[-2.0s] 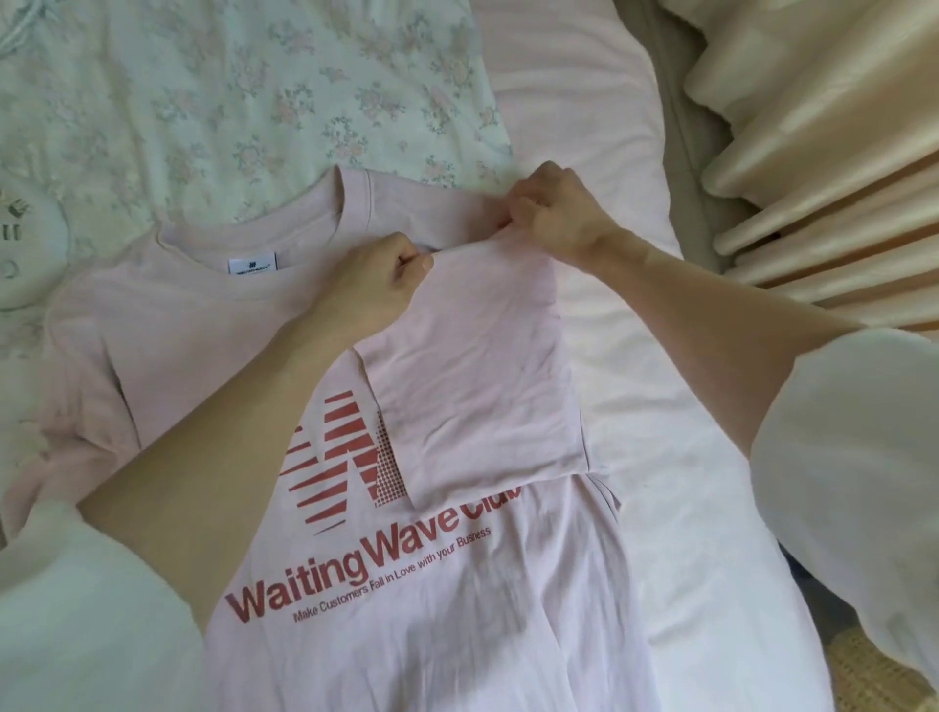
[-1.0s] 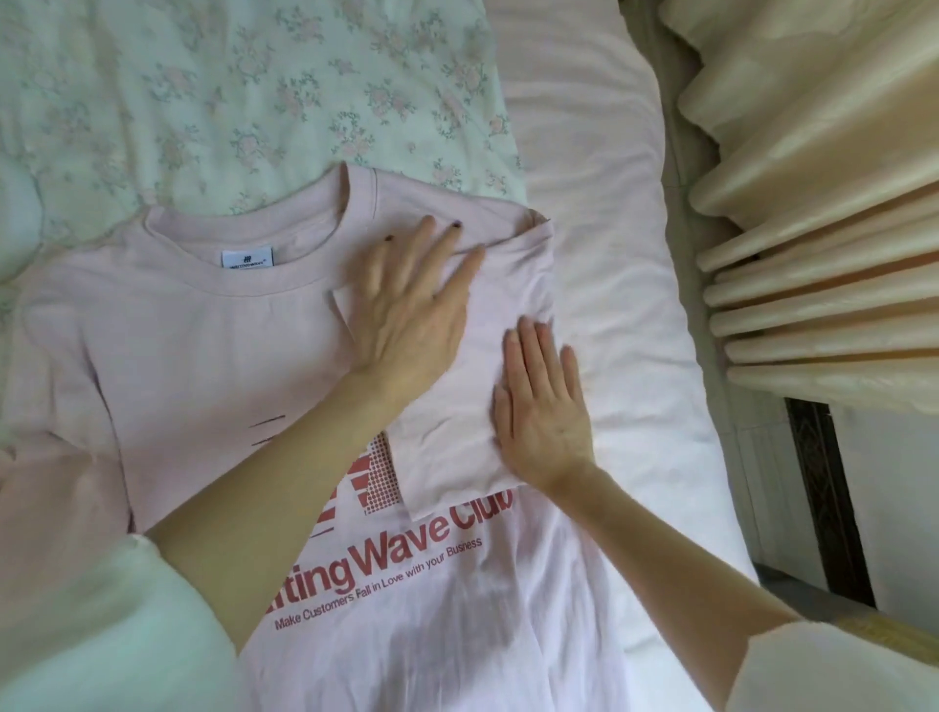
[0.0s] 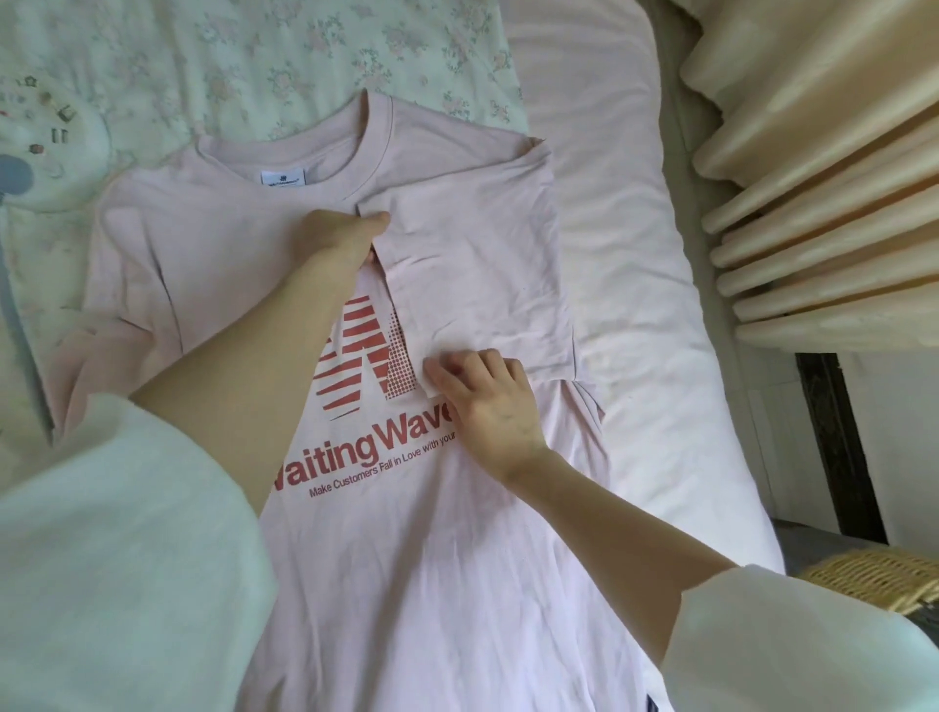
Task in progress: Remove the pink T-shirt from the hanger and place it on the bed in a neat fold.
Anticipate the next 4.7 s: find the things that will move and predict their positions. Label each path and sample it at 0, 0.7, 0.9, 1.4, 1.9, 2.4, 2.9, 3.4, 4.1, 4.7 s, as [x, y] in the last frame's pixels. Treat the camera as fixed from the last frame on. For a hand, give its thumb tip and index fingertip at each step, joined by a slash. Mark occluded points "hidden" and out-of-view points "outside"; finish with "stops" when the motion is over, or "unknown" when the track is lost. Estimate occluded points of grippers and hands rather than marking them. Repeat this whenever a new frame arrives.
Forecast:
pink T-shirt: [381, 448] [377, 453] [370, 459] [365, 465] [325, 479] [331, 465] [357, 455] [368, 456] [375, 454] [377, 456]
left hand: [390, 214]/[380, 233] [279, 282]/[273, 263] [118, 378]/[97, 354] [41, 382]/[16, 418] outside [42, 315]/[63, 296] [145, 251]/[132, 238] [223, 227]/[212, 225] [265, 233]/[264, 209] [279, 399]/[277, 348]
right hand: [456, 386]/[436, 362] [405, 441]/[404, 398] [323, 473]/[320, 420] [221, 469]/[210, 429] [132, 430]/[117, 420] [208, 407]/[203, 419] [296, 306]/[301, 296] [347, 324]/[359, 347] [365, 362]/[384, 313] [385, 407]/[389, 422]

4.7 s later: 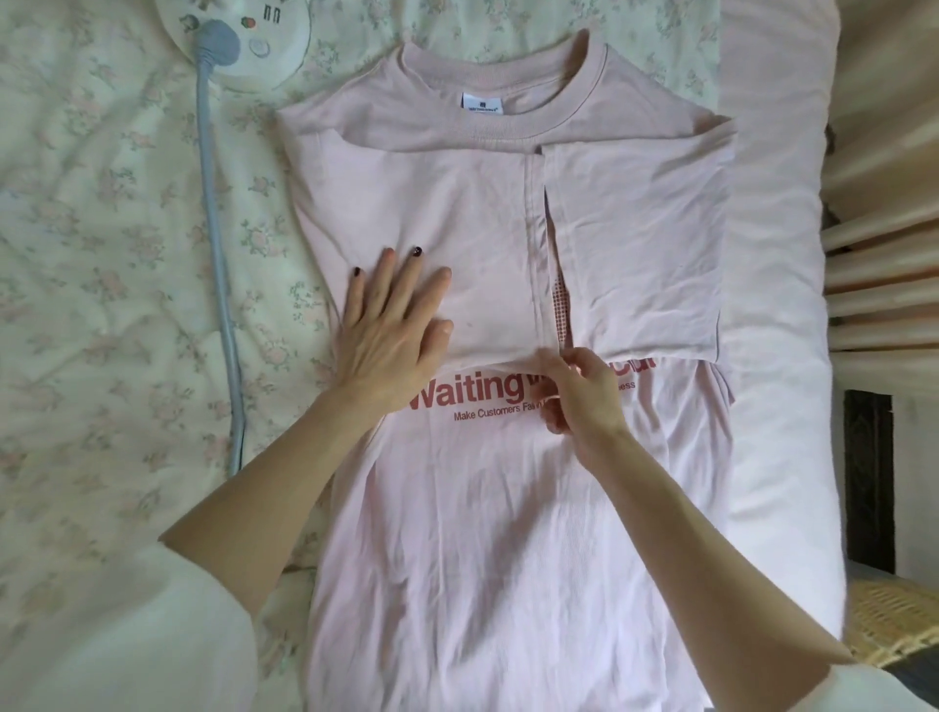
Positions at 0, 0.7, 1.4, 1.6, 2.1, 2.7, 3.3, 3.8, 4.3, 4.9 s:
pink T-shirt: [525, 393] [521, 398] [519, 395] [520, 392] [519, 392] [521, 390] [521, 388] [522, 382] [529, 381] [545, 573]
left hand: [442, 321]/[439, 273] [418, 359]/[425, 363] [425, 380]/[439, 378] [453, 345]/[438, 361] [471, 359]/[462, 286] [420, 233]/[399, 183] [377, 195]/[345, 143] [403, 163]/[331, 60] [394, 164]/[355, 176] [363, 560]/[371, 548]
right hand: [544, 348]/[545, 363] [547, 345]/[533, 366] [532, 304]/[532, 331] [541, 236]/[532, 260] [527, 155]/[531, 154] [477, 271]/[470, 233] [468, 227]/[485, 170] [566, 144]/[629, 31] [657, 164]/[668, 147] [721, 523]/[695, 488]

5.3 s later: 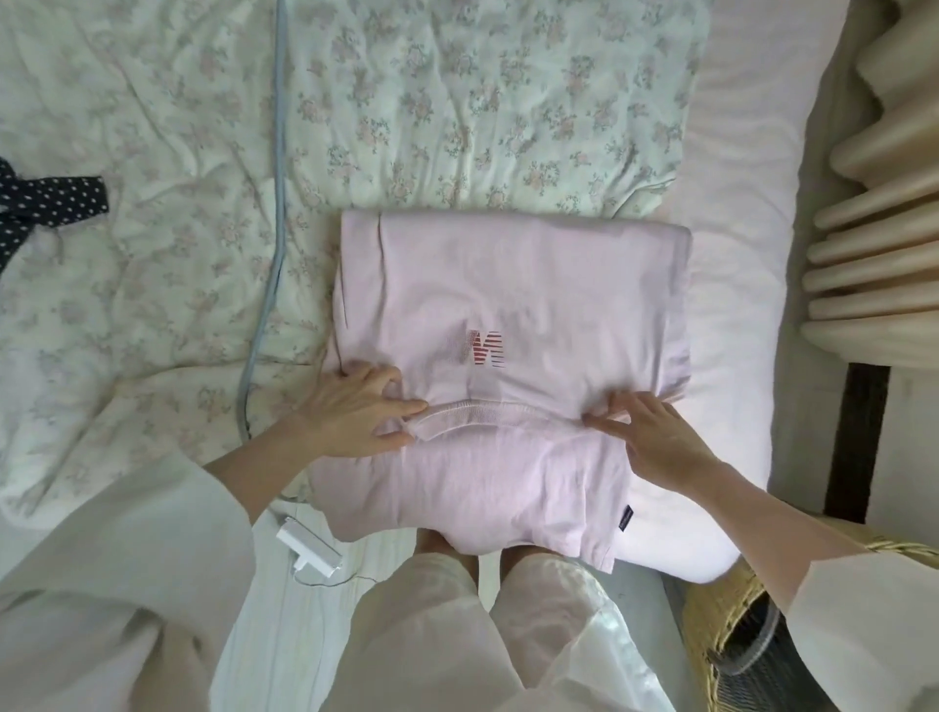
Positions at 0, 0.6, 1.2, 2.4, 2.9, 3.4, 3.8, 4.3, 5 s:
pink T-shirt: [499, 385] [491, 382] [485, 379] [487, 381] [488, 346] [481, 274] [480, 322] [464, 325] [461, 320]
left hand: [413, 434]/[427, 402] [344, 230]/[342, 236] [319, 212]/[333, 233] [424, 247]/[414, 206] [413, 147]/[403, 130] [345, 135]/[348, 117] [314, 356]/[340, 352] [342, 263]/[332, 256] [294, 199]/[304, 205]
right hand: [650, 458]/[594, 430] [548, 334]/[539, 302] [479, 286]/[467, 233] [639, 253]/[643, 202] [702, 191]/[709, 180] [739, 203]/[736, 183] [623, 431]/[611, 412] [569, 352]/[578, 323] [491, 287]/[499, 242]

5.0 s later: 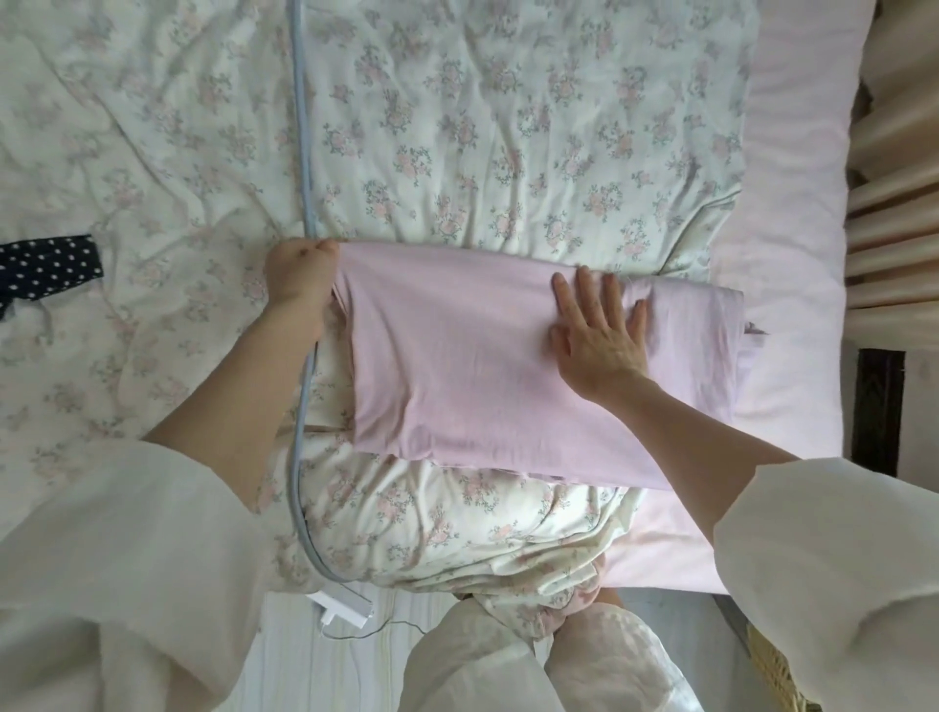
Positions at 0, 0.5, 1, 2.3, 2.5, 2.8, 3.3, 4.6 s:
left hand: [331, 245]/[344, 251] [368, 243]/[355, 256] [320, 232]/[345, 284] [357, 375]/[355, 409] [335, 386]/[326, 389] [339, 392]/[323, 389] [569, 316]/[564, 279] [640, 402]/[647, 348]
right hand: [557, 323]/[560, 273] [556, 325]/[562, 274] [554, 325]/[562, 274] [528, 373]/[528, 313] [522, 421]/[527, 371] [580, 405]/[577, 357] [735, 329]/[718, 323] [726, 387]/[721, 402]

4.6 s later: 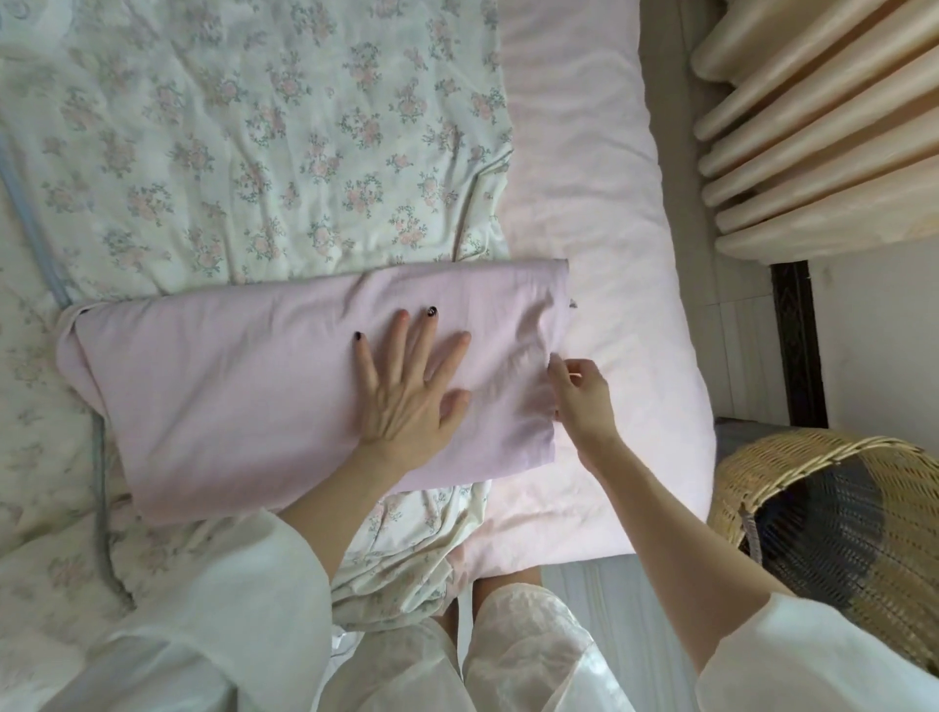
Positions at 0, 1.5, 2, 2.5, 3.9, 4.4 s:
pink T-shirt: [330, 393] [336, 391] [337, 390] [340, 388] [434, 376] [335, 377]
left hand: [458, 393]/[455, 336] [518, 436]/[529, 447] [514, 439]/[525, 453] [512, 448]/[526, 458] [560, 268]/[548, 259] [467, 340]/[482, 290]
right hand: [547, 357]/[548, 373] [555, 330]/[570, 342] [547, 315]/[566, 318] [593, 291]/[585, 302] [556, 367]/[554, 398] [549, 356]/[539, 371]

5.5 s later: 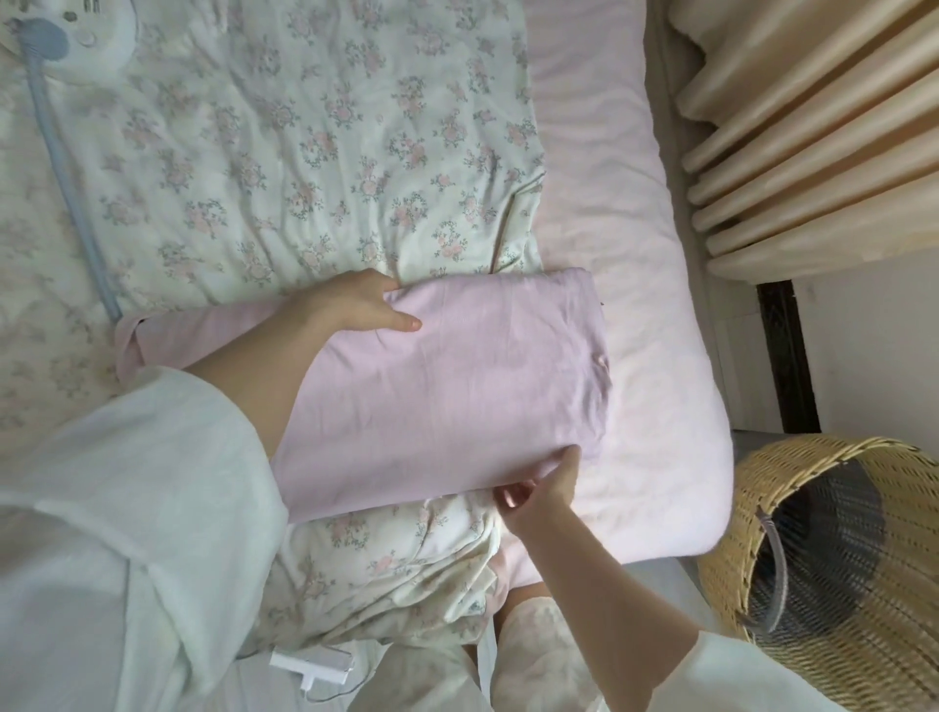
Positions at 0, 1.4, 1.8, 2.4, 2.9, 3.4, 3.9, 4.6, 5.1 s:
pink T-shirt: [384, 393] outside [421, 330] [410, 294] [421, 316] [415, 315] [416, 303] stops
left hand: [423, 322]/[398, 284] [240, 45]/[272, 49] [352, 404]/[345, 405] [290, 217]/[290, 259] [346, 319]/[331, 323] [314, 235]/[317, 214] [330, 150]/[328, 143] [281, 139]/[284, 144] [337, 238]/[331, 269]
right hand: [556, 434]/[525, 458] [599, 0]/outside [504, 378]/[507, 387] [529, 271]/[536, 259] [469, 204]/[461, 165] [363, 183]/[376, 174] [398, 149]/[416, 170] [487, 156]/[490, 147] [480, 267]/[506, 268]

